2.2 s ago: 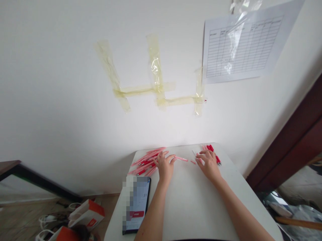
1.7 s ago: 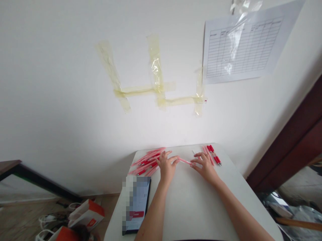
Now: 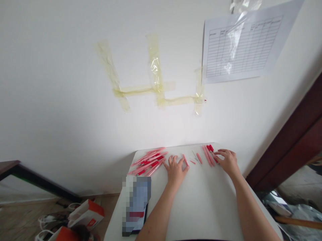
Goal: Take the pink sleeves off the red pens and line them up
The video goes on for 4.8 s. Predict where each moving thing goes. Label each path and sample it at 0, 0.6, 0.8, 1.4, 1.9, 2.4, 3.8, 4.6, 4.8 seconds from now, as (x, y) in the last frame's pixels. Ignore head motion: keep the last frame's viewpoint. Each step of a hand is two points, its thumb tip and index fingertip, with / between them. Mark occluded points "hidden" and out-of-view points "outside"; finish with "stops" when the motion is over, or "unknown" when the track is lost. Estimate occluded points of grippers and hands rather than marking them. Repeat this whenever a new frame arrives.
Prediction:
left hand: (188, 168)/(185, 159) (179, 164)/(180, 161) (180, 165)/(180, 161) (180, 165)/(180, 161) (180, 165)/(180, 161) (180, 163)/(181, 159) (184, 163)/(185, 163) stops
right hand: (215, 155)/(214, 154) (213, 154)/(212, 155) (213, 154)/(212, 155) (199, 159)/(197, 159) (197, 159)/(197, 160) (198, 157)/(198, 158) (201, 160)/(201, 162) stops

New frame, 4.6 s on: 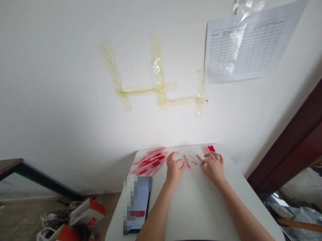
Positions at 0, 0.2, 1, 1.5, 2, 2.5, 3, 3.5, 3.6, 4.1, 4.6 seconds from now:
thin white pen refill: (194, 159) (194, 159) (187, 170) (186, 167) (187, 180) (186, 173) (185, 167) stops
left hand: (184, 164)/(185, 163) (184, 164)/(185, 163) (183, 164)/(185, 163) (187, 169)/(188, 168) (187, 186)/(186, 176) (185, 174)/(186, 175) (183, 166)/(184, 168) stops
right hand: (201, 162)/(203, 166) (202, 161)/(203, 165) (192, 170)/(192, 172) (192, 168)/(191, 167) (196, 163)/(196, 164) (196, 163)/(196, 164) (194, 168)/(193, 168) stops

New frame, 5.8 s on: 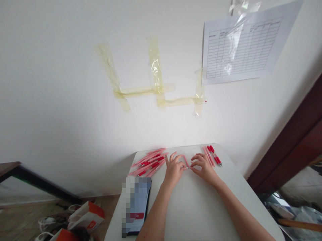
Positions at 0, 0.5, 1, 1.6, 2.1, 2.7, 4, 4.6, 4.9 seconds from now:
translucent pink sleeve: hidden hidden hidden hidden hidden (199, 159) (197, 158) (192, 162) (191, 163)
thin white pen refill: (186, 168) (186, 167) (184, 165) (185, 165) (185, 164) (185, 159) (184, 159) (184, 162) (184, 163)
left hand: (186, 168)/(186, 169) (187, 169)/(187, 169) (183, 168)/(183, 162) (178, 164)/(179, 164) (178, 164)/(180, 164) (176, 162)/(177, 162) (174, 162)/(175, 161) (178, 164)/(179, 163) (179, 164)/(179, 163)
right hand: (192, 168)/(191, 168) (191, 168)/(190, 169) (194, 167)/(193, 168) (194, 165)/(194, 166) (195, 165)/(194, 165) (201, 161)/(203, 161) (202, 158)/(201, 157) (197, 162)/(196, 161) (196, 163)/(195, 163)

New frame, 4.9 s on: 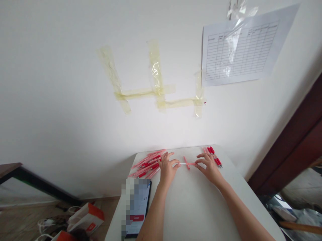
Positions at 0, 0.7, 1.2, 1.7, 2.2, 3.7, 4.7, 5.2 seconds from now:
translucent pink sleeve: (192, 164) (192, 169) (194, 170) (195, 166) (202, 161) hidden hidden hidden
thin white pen refill: (184, 164) (185, 169) (187, 168) (189, 160) (201, 153) (198, 156) stops
left hand: (179, 165)/(180, 164) (180, 169)/(180, 168) (183, 169)/(184, 168) (180, 166)/(179, 155) (180, 167)/(181, 160) (181, 168)/(182, 163) stops
right hand: (196, 165)/(196, 164) (195, 169)/(196, 170) (194, 170)/(195, 171) (195, 166)/(197, 167) (201, 161)/(205, 166) (198, 163)/(199, 163) (196, 163)/(195, 162) (196, 163)/(195, 164)

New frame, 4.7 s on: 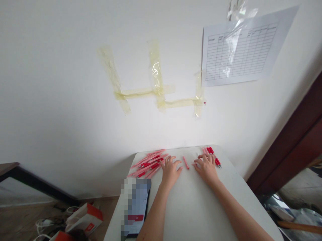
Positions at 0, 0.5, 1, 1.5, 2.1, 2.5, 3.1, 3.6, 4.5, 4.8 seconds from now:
small pink pen piece: (193, 165) (194, 166) (192, 169) (194, 172) (197, 173) (193, 168) stops
left hand: (181, 168)/(182, 163) (181, 168)/(182, 163) (191, 174)/(191, 170) (193, 174)/(192, 172) (192, 172)/(193, 172) (188, 168)/(188, 168) (188, 169)/(188, 168) stops
right hand: (195, 163)/(194, 162) (195, 163)/(195, 164) (195, 169)/(194, 169) (198, 170)/(197, 169) (198, 171)/(199, 172) (197, 167)/(198, 168) (196, 168)/(197, 170) (196, 169)/(196, 169) (195, 169)/(193, 167) (194, 169)/(193, 169)

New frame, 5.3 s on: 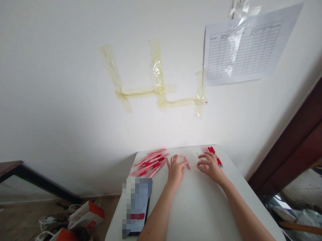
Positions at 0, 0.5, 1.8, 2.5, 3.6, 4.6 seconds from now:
long translucent pink sleeve: (187, 163) (187, 166) (189, 166) (190, 167) (190, 164) (184, 156)
left hand: (184, 167)/(189, 164) (185, 167)/(187, 166) (189, 168)/(189, 166) (190, 168)/(190, 166) (186, 168)/(187, 165) (182, 162)/(183, 161)
right hand: (198, 166)/(198, 166) (199, 165)/(199, 166) (196, 167)/(195, 166) (196, 167)/(195, 165) (199, 162)/(198, 160) (203, 161)/(204, 161)

